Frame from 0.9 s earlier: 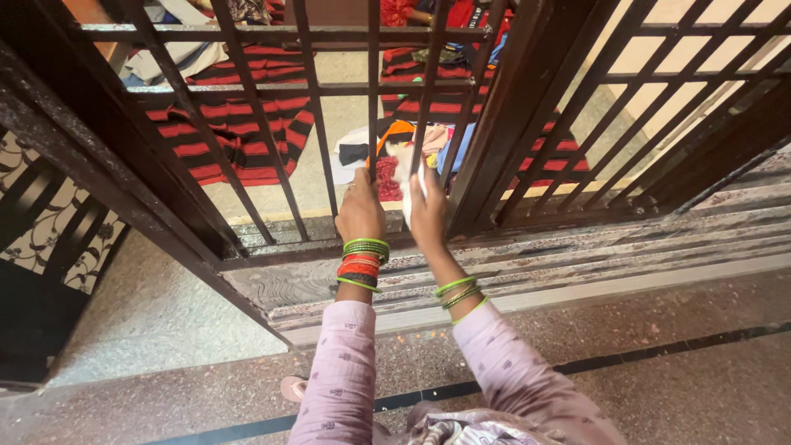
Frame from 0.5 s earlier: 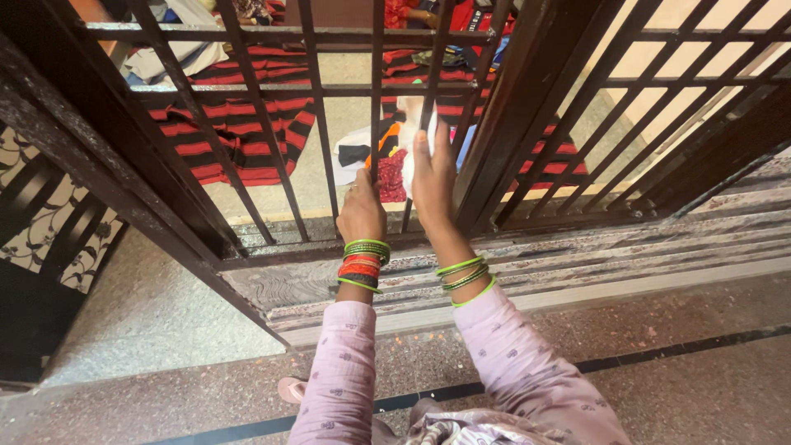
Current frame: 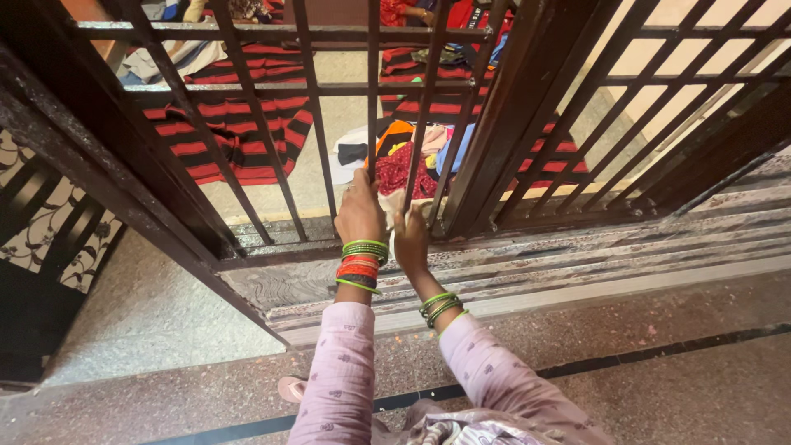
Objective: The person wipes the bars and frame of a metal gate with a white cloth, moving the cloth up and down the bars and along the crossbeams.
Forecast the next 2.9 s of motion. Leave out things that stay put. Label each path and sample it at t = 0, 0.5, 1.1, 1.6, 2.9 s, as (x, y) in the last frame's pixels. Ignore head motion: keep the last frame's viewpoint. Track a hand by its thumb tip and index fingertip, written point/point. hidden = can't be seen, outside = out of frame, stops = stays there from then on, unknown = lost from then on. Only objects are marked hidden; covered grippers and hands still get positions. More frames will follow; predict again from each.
white cloth: (395, 213) (403, 187) (405, 152) (392, 226) (391, 182)
right hand: (399, 214)/(407, 205) (403, 184)/(418, 158) (410, 157)/(424, 129) (396, 226)/(401, 213) (397, 191)/(411, 168)

